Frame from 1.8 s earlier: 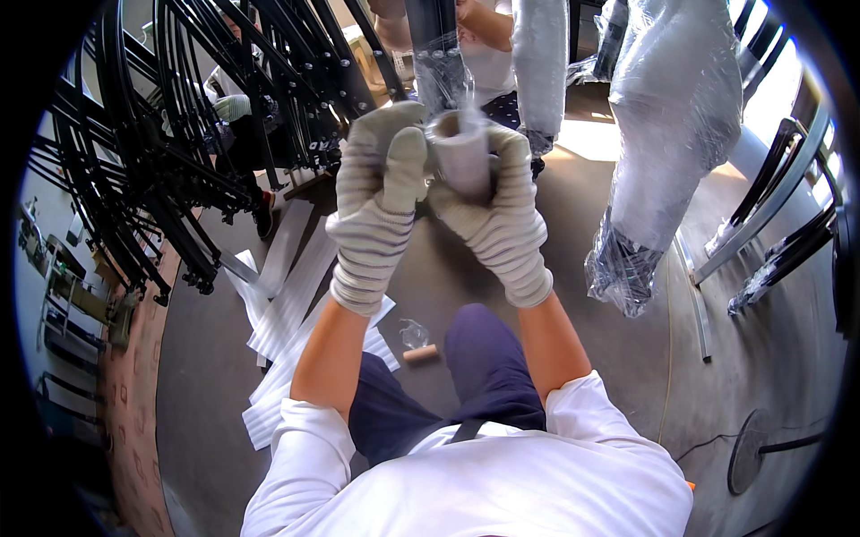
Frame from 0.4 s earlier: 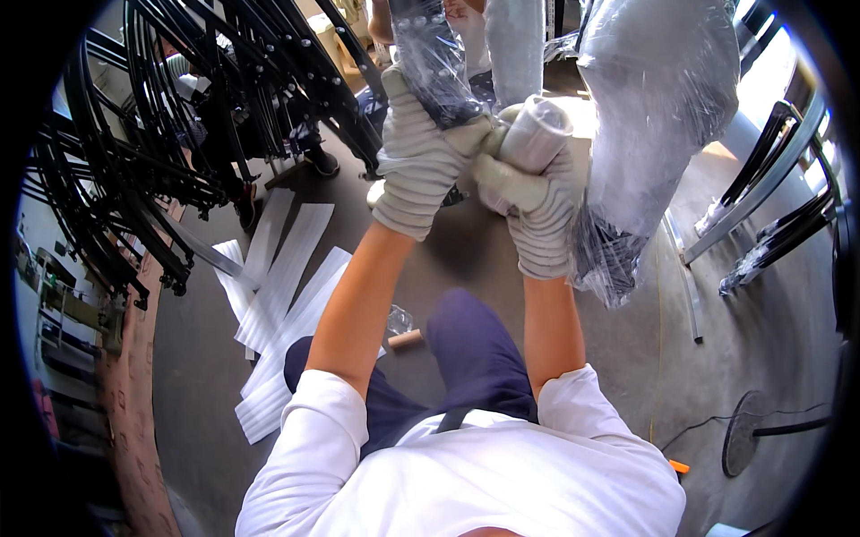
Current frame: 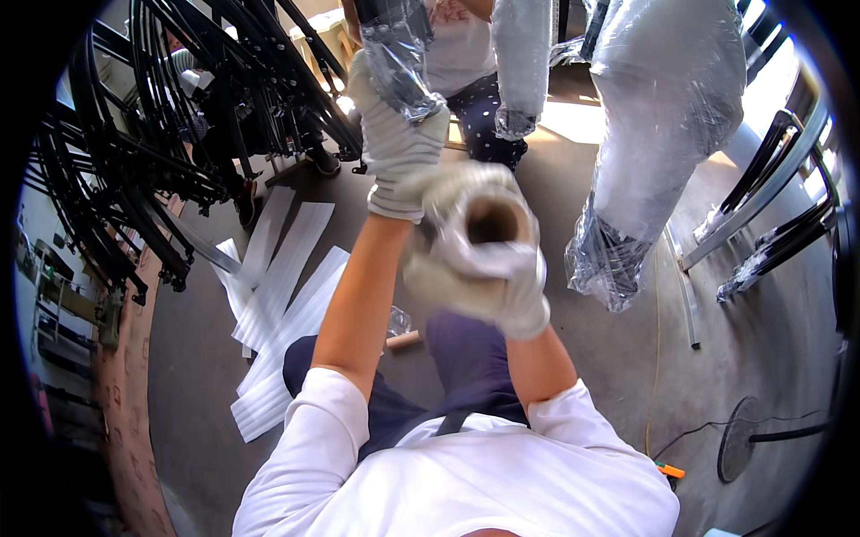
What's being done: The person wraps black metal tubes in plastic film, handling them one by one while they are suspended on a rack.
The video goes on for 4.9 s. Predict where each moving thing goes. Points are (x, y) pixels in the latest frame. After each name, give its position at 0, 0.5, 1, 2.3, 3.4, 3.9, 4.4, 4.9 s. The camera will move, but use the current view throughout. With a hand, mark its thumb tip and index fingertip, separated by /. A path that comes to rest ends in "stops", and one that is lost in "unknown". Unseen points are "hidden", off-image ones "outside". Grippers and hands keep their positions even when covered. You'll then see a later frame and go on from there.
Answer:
roll of clear plastic film: (486, 239) (442, 131) (495, 123) (456, 158) (335, 193) (354, 204) (368, 233) (363, 239)
black tube bundle with film-wrapped end: (400, 70) (377, 61) (392, 81) (406, 61) (445, 57) stops
left hand: (438, 96)/(385, 68) (427, 104)/(347, 73) (433, 130)/(384, 103) (436, 136)/(412, 118) (312, 212)/(303, 209) (304, 204)/(301, 204) (217, 328)/(181, 276) (207, 324)/(187, 304)
right hand: (422, 280)/(424, 214) (398, 161)/(412, 106) (475, 127)/(478, 93) (471, 149)/(436, 125) (326, 230)/(332, 172) (337, 210)/(343, 191) (356, 239)/(356, 221) (353, 242)/(355, 224)

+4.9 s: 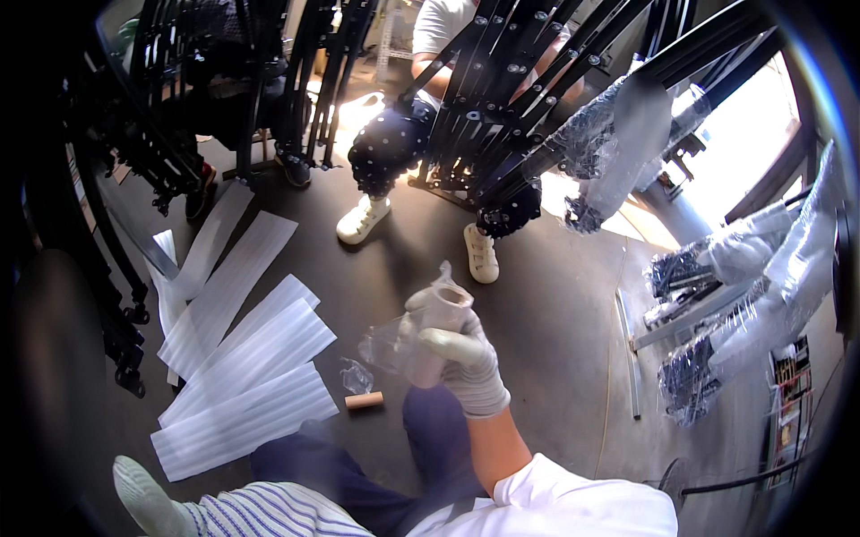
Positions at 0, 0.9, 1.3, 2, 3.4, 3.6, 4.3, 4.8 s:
roll of clear plastic film: (437, 333) (501, 346) (576, 239) (605, 195) (562, 248) (593, 249) (649, 252) (628, 295)
black tube bundle with riveted brackets: (481, 141) (481, 141) (481, 141) (506, 94) (506, 129) (542, 150) (531, 132) (511, 159)
left hand: outside (508, 397)/(490, 310) (525, 153)/(515, 112) (555, 42)/outside (529, 95)/(536, 92) (570, 130)/(571, 99) (575, 65)/(577, 50) (571, 114)/(583, 91)
right hand: (428, 338)/(420, 306) (500, 374)/(472, 337) (558, 240)/(555, 186) (584, 195)/(593, 143) (533, 270)/(545, 183) (549, 279)/(555, 228) (586, 270)/(616, 222) (564, 286)/(607, 248)

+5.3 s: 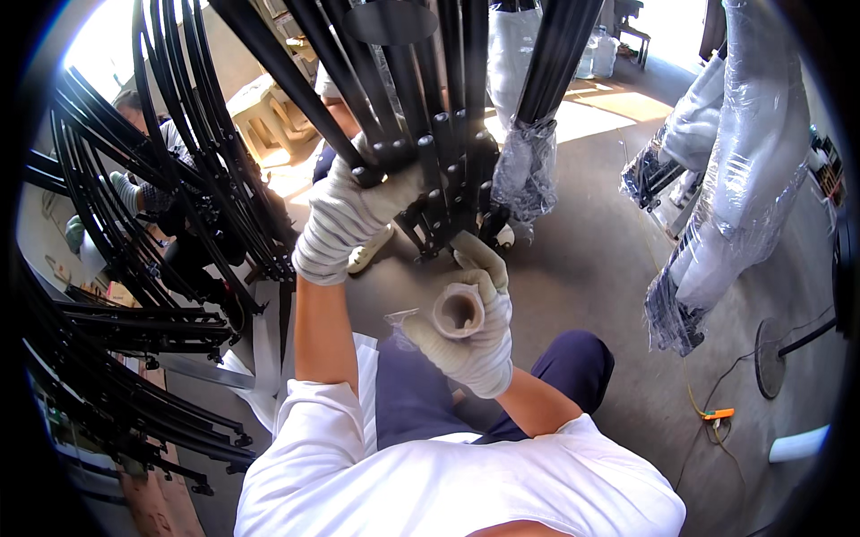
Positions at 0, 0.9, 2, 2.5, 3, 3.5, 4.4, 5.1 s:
roll of clear plastic film: (458, 314) (524, 280) (484, 345) (462, 357) (462, 381) (446, 342) (446, 346) (575, 291)
black tube bundle with riveted brackets: (430, 181) (412, 192) (412, 190) (417, 187) (407, 210) (379, 224) (382, 225) (397, 202)
left hand: (431, 170)/(426, 144) (331, 102)/(313, 55) (367, 122)/(396, 88) (264, 186)/(376, 104) (317, 209)/(349, 154) (356, 226)/(356, 192) (370, 229)/(364, 205) (333, 266)/(302, 241)
right hand: (410, 317)/(439, 287) (475, 295)/(503, 259) (462, 340)/(484, 295) (432, 342)/(450, 299) (435, 370)/(449, 333) (431, 337)/(446, 304) (433, 343)/(440, 305) (519, 349)/(520, 285)

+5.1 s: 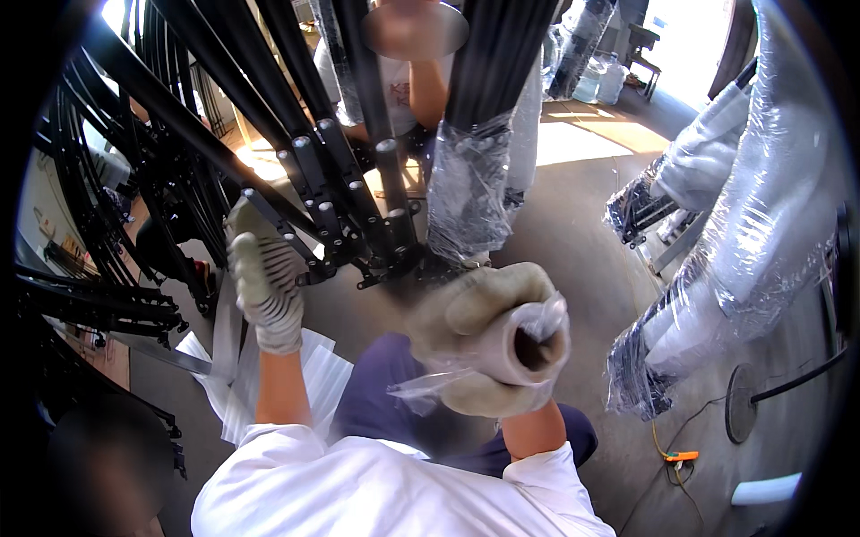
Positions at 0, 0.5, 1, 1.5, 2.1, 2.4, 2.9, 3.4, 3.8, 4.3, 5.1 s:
roll of clear plastic film: (517, 346) (416, 331) (460, 332) (462, 289) (426, 273) (438, 273) (461, 279) (456, 285) (439, 284) (450, 305) (443, 317)
black tube bundle with riveted brackets: (343, 215) (343, 215) (338, 214) (349, 187) (385, 173) (389, 170) (383, 183) (398, 187) (373, 187) (377, 206) (355, 202)
left hand: (270, 269)/(244, 237) (373, 296)/(374, 278) (408, 309)/(391, 264) (394, 266)/(408, 243) (409, 250)/(369, 214) (403, 248)/(376, 210) (395, 223)/(391, 193) (416, 213)/(399, 184) (391, 229)/(385, 189) (357, 253)/(395, 219) (441, 335)/(349, 230)
right hand: (437, 405)/(450, 329) (375, 323)/(406, 286) (490, 329)/(443, 241) (502, 236)/(435, 221) (409, 238)/(417, 189) (421, 240)/(418, 210) (471, 245)/(427, 234) (494, 253)/(434, 240) (420, 268)/(421, 217) (420, 268)/(409, 218) (425, 300)/(384, 220)

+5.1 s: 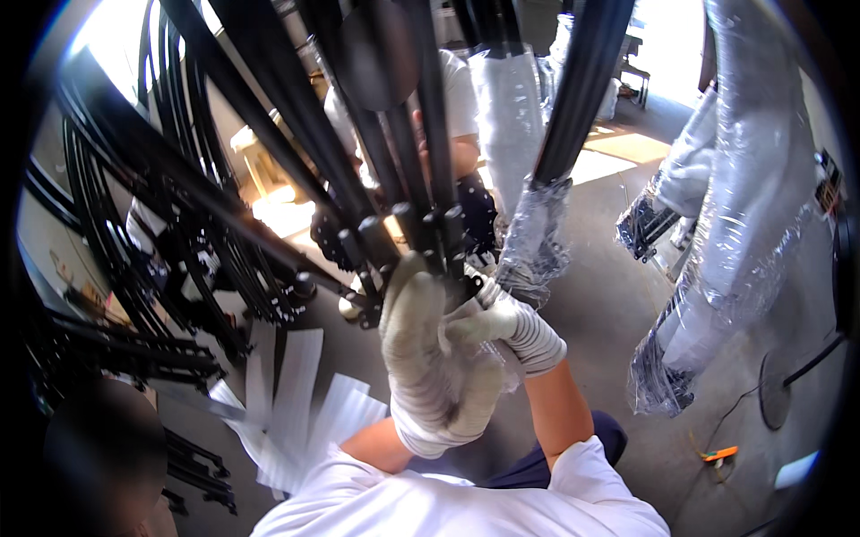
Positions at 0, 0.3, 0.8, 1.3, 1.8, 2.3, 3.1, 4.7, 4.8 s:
roll of clear plastic film: (484, 346) (498, 347) (484, 365) (456, 358) (463, 356) (477, 392) (488, 408) (448, 367) (449, 365)
black tube bundle with riveted brackets: (403, 255) (426, 243) (411, 272) (384, 258) (404, 250) (403, 264) (396, 315) (391, 258) (396, 259)
left hand: (487, 359)/(406, 280) (454, 313)/(400, 219) (368, 287)/(392, 224) (390, 287)/(376, 237) (363, 308)/(381, 226) (369, 302)/(375, 244) (332, 281)/(418, 246) (392, 271)/(397, 211) (377, 268)/(396, 214)
right hand: (469, 332)/(424, 267) (470, 322)/(440, 279) (448, 353)/(420, 302) (419, 344)/(406, 285) (430, 347)/(419, 304) (452, 366)/(422, 331) (477, 390)/(444, 299) (423, 350)/(417, 304) (416, 342)/(418, 280)

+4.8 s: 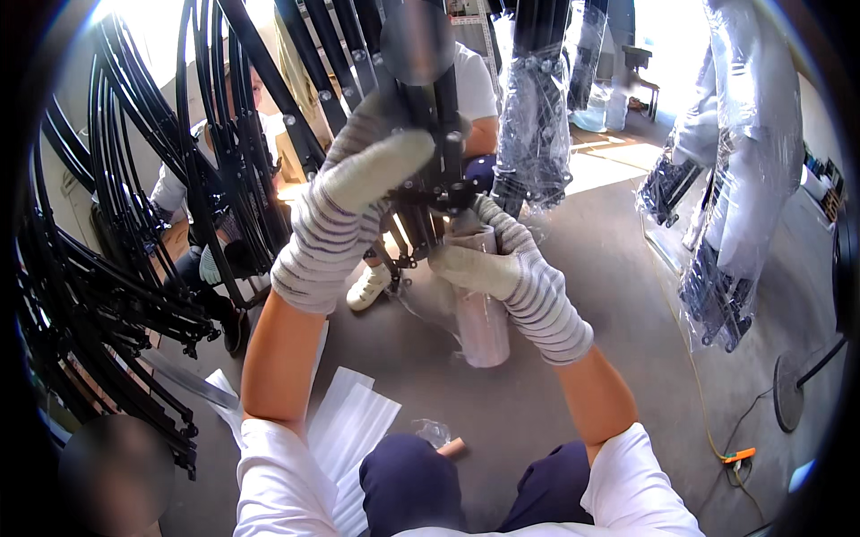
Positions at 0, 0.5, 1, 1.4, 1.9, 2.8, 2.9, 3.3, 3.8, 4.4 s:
roll of clear plastic film: (478, 298) (474, 260) (472, 235) (464, 214) (462, 204) (486, 226) (499, 226) (495, 199) (498, 126) (495, 84)
black tube bundle with riveted brackets: (427, 150) (446, 167) (429, 159) (431, 142) (430, 144) (442, 140) (433, 142) (451, 135) (448, 118) (469, 108)
left hand: (413, 130)/(434, 92) (439, 203)/(465, 97) (405, 216)/(441, 110) (429, 219)/(441, 103) (451, 240)/(451, 95) (425, 141)/(440, 105) (430, 152)/(437, 101) (424, 186)/(440, 104) (405, 136)/(422, 91) (433, 82)/(442, 57)
right hand: (443, 256)/(444, 205) (450, 259)/(488, 179) (439, 251)/(466, 182) (413, 218)/(464, 157) (431, 208)/(461, 149) (461, 226)/(517, 195) (455, 225)/(516, 186) (478, 197)/(526, 145) (466, 132)/(506, 62) (501, 72)/(495, 37)

